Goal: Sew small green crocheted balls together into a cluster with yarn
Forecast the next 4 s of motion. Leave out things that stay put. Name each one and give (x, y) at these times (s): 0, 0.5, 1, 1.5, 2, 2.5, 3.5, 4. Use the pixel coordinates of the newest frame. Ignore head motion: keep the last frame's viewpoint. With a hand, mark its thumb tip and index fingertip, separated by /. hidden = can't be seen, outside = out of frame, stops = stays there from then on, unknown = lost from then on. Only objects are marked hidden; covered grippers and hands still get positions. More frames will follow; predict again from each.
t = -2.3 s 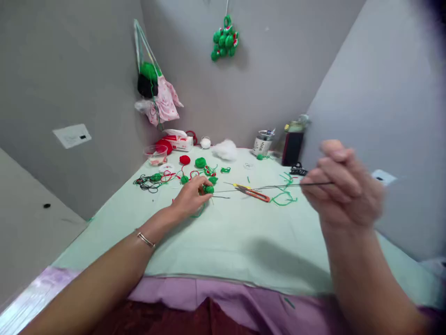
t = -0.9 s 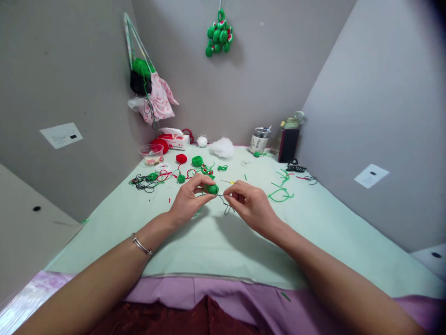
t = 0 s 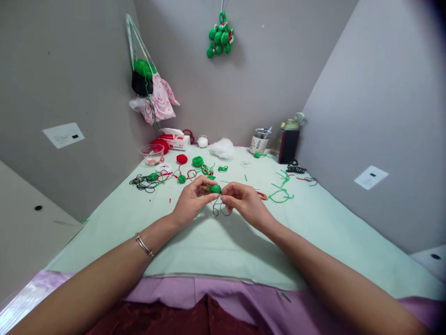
green crocheted ball: (215, 189) (218, 196) (213, 196) (212, 191) (208, 180) (207, 179) (206, 180) (210, 183)
needle threaded with black yarn: (222, 207) (223, 209) (277, 181) (266, 166) (219, 164) (213, 188) (213, 191) (213, 193)
left hand: (221, 195)/(216, 187) (222, 203)/(222, 196) (214, 202)/(217, 195) (215, 197)/(215, 187) (209, 181)/(208, 174) (209, 183)/(208, 174) (209, 186)/(209, 176) (213, 188)/(216, 179)
right hand: (220, 196)/(224, 198) (225, 194)/(224, 197) (316, 143)/(316, 147) (326, 124)/(331, 125) (210, 147)/(209, 150) (220, 176)/(214, 179) (221, 180)/(216, 187) (218, 183)/(217, 186)

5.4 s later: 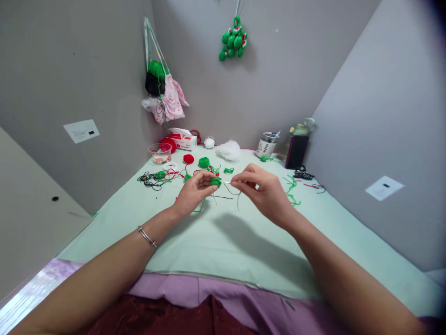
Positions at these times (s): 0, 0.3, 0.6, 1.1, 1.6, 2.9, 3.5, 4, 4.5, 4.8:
green crocheted ball: (215, 181) (216, 182) (218, 185) (219, 185) (218, 186) (206, 179) (198, 186) (205, 179) (208, 183) (212, 185)
orange thread snips: (264, 197) (264, 197) (264, 197) (264, 197) (264, 197) (264, 197) (264, 197) (264, 197) (258, 190) (254, 185)
needle threaded with black yarn: (231, 190) (226, 191) (227, 196) (224, 197) (223, 197) (259, 175) (236, 184) (245, 177) (233, 182) (233, 182)
left hand: (220, 187)/(217, 179) (220, 187)/(217, 179) (221, 191)/(220, 180) (223, 191)/(222, 180) (223, 192)/(221, 183) (211, 185)/(206, 181) (209, 177)/(206, 184) (202, 173)/(211, 173) (211, 185)/(215, 178) (215, 191)/(218, 177)
right hand: (234, 182)/(231, 186) (232, 185)/(231, 192) (231, 187)/(229, 193) (225, 187)/(227, 193) (224, 190)/(227, 191) (295, 141)/(294, 152) (246, 178)/(248, 181) (259, 169)/(261, 171) (255, 196)/(254, 195) (252, 183)/(250, 190)

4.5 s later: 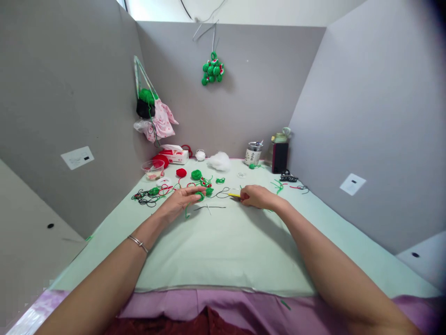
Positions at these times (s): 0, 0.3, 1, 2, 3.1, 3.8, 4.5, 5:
green crocheted ball: (199, 195) (202, 197) (204, 199) (208, 203) (180, 193) (155, 193) stops
orange thread snips: (244, 197) (239, 193) (216, 199) (216, 202) (238, 225) stops
needle threaded with black yarn: (222, 193) (222, 193) (222, 193) (222, 193) (221, 194) (214, 201) (229, 184) (232, 183)
left hand: (203, 197)/(206, 189) (207, 202)/(209, 188) (209, 204)/(211, 185) (212, 209)/(216, 189) (188, 195)/(189, 191) (216, 201)/(214, 210) (210, 199)/(212, 203) (211, 202)/(212, 207)
right hand: (245, 203)/(245, 202) (241, 191)/(240, 198) (216, 201)/(223, 208) (216, 200)/(220, 210) (238, 189)/(236, 192) (219, 201)/(214, 200) (250, 161)/(248, 163) (261, 157)/(260, 159)

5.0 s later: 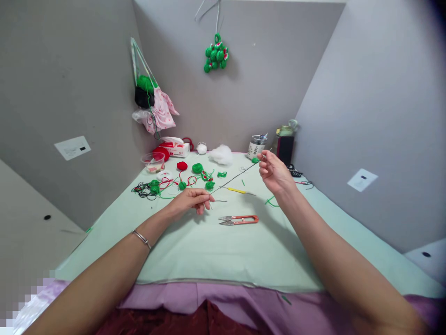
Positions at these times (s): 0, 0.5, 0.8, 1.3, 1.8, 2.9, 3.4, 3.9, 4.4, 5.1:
needle threaded with black yarn: (234, 177) (234, 182) (232, 192) (217, 196) (208, 195) (216, 194) (211, 190) (216, 197) (210, 193) (226, 184)
left hand: (212, 196)/(213, 201) (211, 195)/(206, 202) (215, 201)/(213, 206) (210, 191)/(208, 198) (208, 187)/(209, 192) (206, 187)/(199, 187) (204, 183)/(204, 189) (214, 200)/(214, 202) (207, 190)/(199, 191) (200, 183)/(197, 182)
right hand: (265, 150)/(264, 152) (258, 159)/(261, 162) (237, 169)/(237, 172) (217, 189)/(218, 194) (209, 203)/(206, 208) (216, 189)/(216, 192) (217, 189)/(216, 192) (216, 192)/(216, 197) (214, 192)/(213, 198) (247, 160)/(244, 162)

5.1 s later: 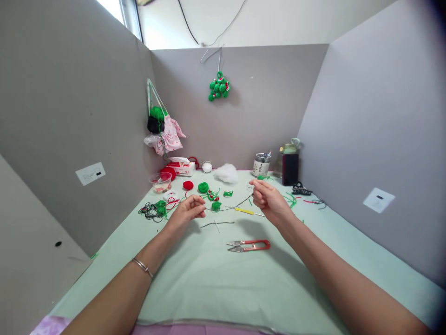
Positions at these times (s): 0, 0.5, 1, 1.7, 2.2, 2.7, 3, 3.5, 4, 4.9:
green crocheted ball: (216, 206) (216, 206) (217, 205) (213, 201) (217, 209) (223, 200) (218, 207) (218, 208) (221, 211) (221, 213)
needle threaded with black yarn: (233, 207) (246, 210) (244, 211) (226, 221) (230, 224) (229, 222) (228, 223) (229, 223) (227, 226) (226, 229)
left hand: (207, 205)/(204, 204) (206, 215)/(207, 212) (221, 209)/(222, 204) (209, 197)/(212, 199) (219, 208)/(215, 204) (195, 187)/(194, 203) (211, 200)/(208, 199) (218, 209)/(218, 202) (225, 217)/(221, 210) (225, 215)/(223, 209)
right hand: (254, 182)/(251, 184) (250, 188)/(248, 187) (246, 192)/(245, 192) (224, 212)/(225, 217) (224, 215)/(226, 220) (229, 207)/(231, 209) (225, 212)/(225, 214) (228, 215)/(225, 215) (226, 217)/(227, 215) (227, 223)/(225, 223)

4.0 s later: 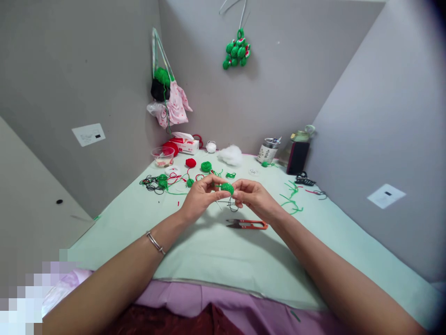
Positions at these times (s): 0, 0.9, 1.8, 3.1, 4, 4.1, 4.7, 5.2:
green crocheted ball: (227, 188) (228, 189) (231, 193) (224, 201) (227, 192) (227, 191) (230, 207) (225, 194)
needle threaded with black yarn: (231, 203) (230, 206) (230, 209) (231, 190) (254, 182) (253, 180) (256, 186) (258, 198)
left hand: (231, 194)/(226, 187) (232, 192)/(230, 186) (237, 200)/(230, 192) (230, 206)/(227, 203) (227, 191)/(233, 188) (226, 193)/(234, 187) (234, 212)/(229, 206) (228, 201)/(226, 192)
right hand: (232, 194)/(232, 193) (233, 200)/(230, 200) (233, 201)/(229, 195) (236, 182)/(236, 183) (275, 167)/(285, 170) (274, 167)/(280, 167) (278, 163)/(282, 162) (293, 184)/(291, 191)

